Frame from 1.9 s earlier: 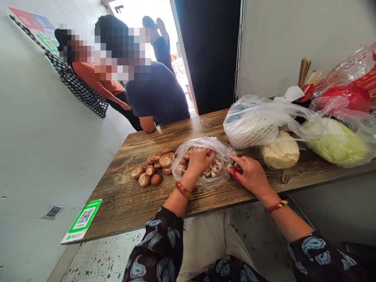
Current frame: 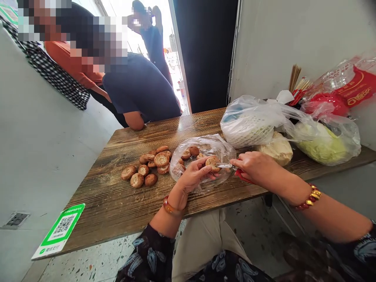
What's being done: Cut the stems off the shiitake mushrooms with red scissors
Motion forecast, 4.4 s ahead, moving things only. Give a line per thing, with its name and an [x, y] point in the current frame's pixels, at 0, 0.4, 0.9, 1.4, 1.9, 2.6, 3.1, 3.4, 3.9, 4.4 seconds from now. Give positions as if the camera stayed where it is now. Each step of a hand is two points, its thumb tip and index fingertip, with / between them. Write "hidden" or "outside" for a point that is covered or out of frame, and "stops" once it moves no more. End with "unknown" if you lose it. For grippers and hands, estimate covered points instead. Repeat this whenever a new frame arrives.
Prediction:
red-handled scissors: [234, 169] [237, 168] [239, 170] [248, 168] [234, 173] [234, 172] [230, 176] [234, 172] [231, 165] [231, 172]
large shiitake mushroom: [213, 164] [215, 165] [215, 167] [211, 163] [210, 160] [208, 159] [210, 160] [209, 160] [199, 156] [185, 158]
left hand: [213, 167]/[218, 158] [214, 172]/[217, 157] [215, 175]/[218, 157] [211, 171]/[212, 155] [219, 173]/[212, 151] [219, 171]/[208, 153] [220, 170]/[209, 154] [217, 169]/[208, 153] [209, 161]/[196, 147] [195, 162]/[182, 148]
right hand: [238, 170]/[237, 167] [239, 172]/[235, 165] [241, 174]/[233, 165] [245, 173]/[240, 161] [233, 180]/[230, 170] [234, 179]/[233, 171] [222, 179]/[223, 180] [224, 170]/[221, 177] [227, 167]/[228, 159] [228, 172]/[229, 162]

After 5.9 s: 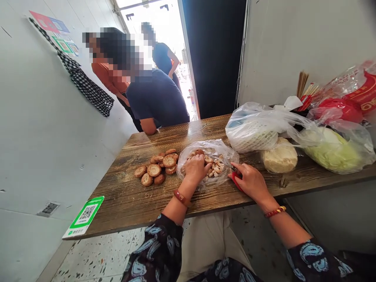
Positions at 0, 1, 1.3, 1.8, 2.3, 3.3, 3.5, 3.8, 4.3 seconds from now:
left hand: [211, 164]/[204, 161] [215, 167]/[210, 155] [215, 167]/[211, 155] [215, 166]/[211, 153] [217, 167]/[215, 154] [219, 170]/[213, 153] [215, 165]/[215, 153] [215, 166]/[213, 152] [215, 166]/[210, 153]
right hand: [231, 174]/[232, 164] [231, 176]/[229, 167] [230, 177]/[228, 167] [230, 175]/[228, 170] [237, 174]/[233, 164] [233, 183]/[234, 178] [229, 180]/[232, 179] [225, 178]/[231, 180] [222, 177]/[225, 176]

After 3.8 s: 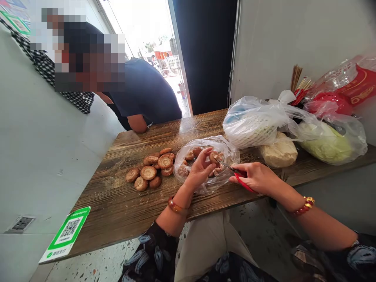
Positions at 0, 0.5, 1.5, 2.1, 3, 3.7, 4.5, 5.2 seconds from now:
red-handled scissors: [236, 173] [232, 172] [231, 170] [231, 169] [228, 167] [229, 170] [227, 169] [236, 165]
small shiitake mushroom: [215, 157] [212, 157] [212, 155] [209, 154] [209, 154] [211, 156] [209, 155] [206, 153]
left hand: [217, 165]/[214, 150] [217, 165]/[211, 151] [216, 163]/[211, 150] [211, 160]/[208, 149] [211, 160]/[209, 149] [212, 161]/[211, 150] [212, 161]/[209, 150] [209, 159]/[204, 149]
right hand: [229, 177]/[234, 178] [225, 176]/[228, 175] [226, 174]/[227, 166] [227, 165]/[219, 173] [226, 171]/[225, 162] [223, 175]/[224, 171] [221, 174]/[222, 168] [227, 166]/[227, 160]

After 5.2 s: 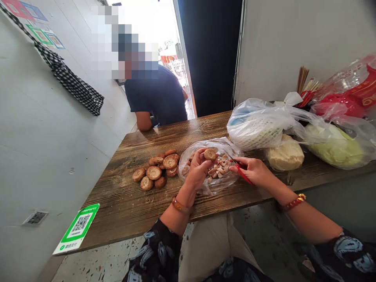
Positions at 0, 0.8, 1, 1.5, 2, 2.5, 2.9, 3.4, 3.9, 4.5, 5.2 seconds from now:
red-handled scissors: [239, 167] [234, 170] [234, 171] [233, 172] [233, 170] [234, 169] [234, 168] [234, 171] [231, 170] [229, 170] [233, 172]
small shiitake mushroom: [210, 154] [164, 150] [146, 151] [144, 158] [143, 164] stops
brown shiitake mushroom: hidden [201, 156] [201, 156] [201, 156] [203, 154] [206, 152] [205, 159] [207, 159] [208, 158] [208, 158] [211, 161]
left hand: [212, 161]/[208, 150] [172, 153]/[171, 142] [139, 154]/[140, 145] [153, 153]/[155, 149] [204, 159]/[207, 160] [211, 156]/[211, 146] [203, 153]/[208, 152] [209, 164]/[208, 150] [211, 165]/[209, 151] [213, 165]/[209, 152] [216, 169]/[212, 156]
right hand: [230, 167]/[231, 162] [234, 172]/[234, 164] [233, 171]/[234, 164] [234, 171]/[233, 164] [233, 170]/[233, 163] [232, 170]/[233, 162] [231, 171]/[231, 162] [231, 175]/[229, 164] [231, 174]/[227, 163] [228, 172]/[224, 165] [233, 177]/[228, 168]

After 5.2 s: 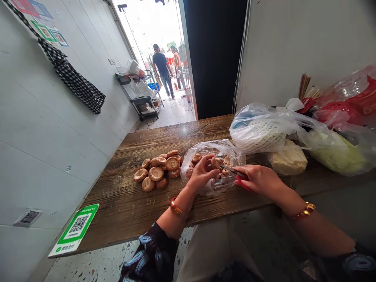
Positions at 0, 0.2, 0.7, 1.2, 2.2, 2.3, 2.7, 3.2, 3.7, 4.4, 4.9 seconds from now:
brown shiitake mushroom: [216, 163] [216, 163] [213, 162] [213, 160] [211, 159] [212, 161] [211, 163] [216, 164] [215, 164] [213, 163] [202, 160]
left hand: [221, 171]/[216, 158] [222, 172]/[216, 159] [217, 168]/[211, 155] [218, 168]/[213, 154] [212, 165]/[211, 153] [211, 164]/[211, 154] [207, 158]/[212, 156] [220, 172]/[220, 158] [220, 171]/[218, 158] [218, 169]/[215, 157] [203, 161]/[201, 154]
right hand: [237, 180]/[232, 171] [238, 181]/[233, 171] [237, 179]/[235, 167] [234, 180]/[232, 172] [236, 175]/[233, 165] [239, 173]/[235, 163] [238, 175]/[233, 165] [241, 175]/[236, 168] [236, 175]/[233, 170] [230, 171]/[233, 172] [235, 175]/[234, 167]

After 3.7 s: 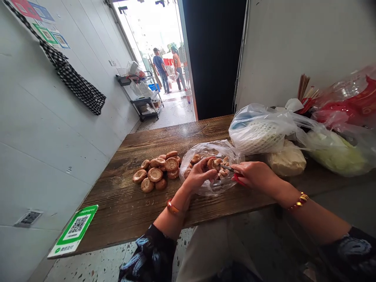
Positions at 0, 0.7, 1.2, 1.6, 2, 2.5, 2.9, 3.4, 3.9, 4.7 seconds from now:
brown shiitake mushroom: [214, 164] [212, 163] [201, 160] [133, 162] [132, 173] stops
brown shiitake mushroom: [196, 159] [196, 159] [196, 159] [196, 159] [196, 159] [196, 159] [198, 158] [200, 157] [199, 153] [204, 164]
left hand: [219, 171]/[217, 159] [217, 169]/[214, 157] [202, 162]/[200, 154] [134, 161]/[133, 159] [130, 170]/[133, 172] [144, 155]/[147, 154] [202, 159]/[203, 155] [199, 165]/[203, 155] [203, 158]/[199, 146] [215, 171]/[209, 156]
right hand: [235, 176]/[232, 171] [229, 172]/[232, 173] [234, 176]/[234, 168] [235, 176]/[234, 168] [234, 176]/[233, 168] [234, 175]/[233, 167] [235, 173]/[234, 165] [235, 172]/[234, 164] [235, 172]/[234, 164] [230, 178]/[225, 167]

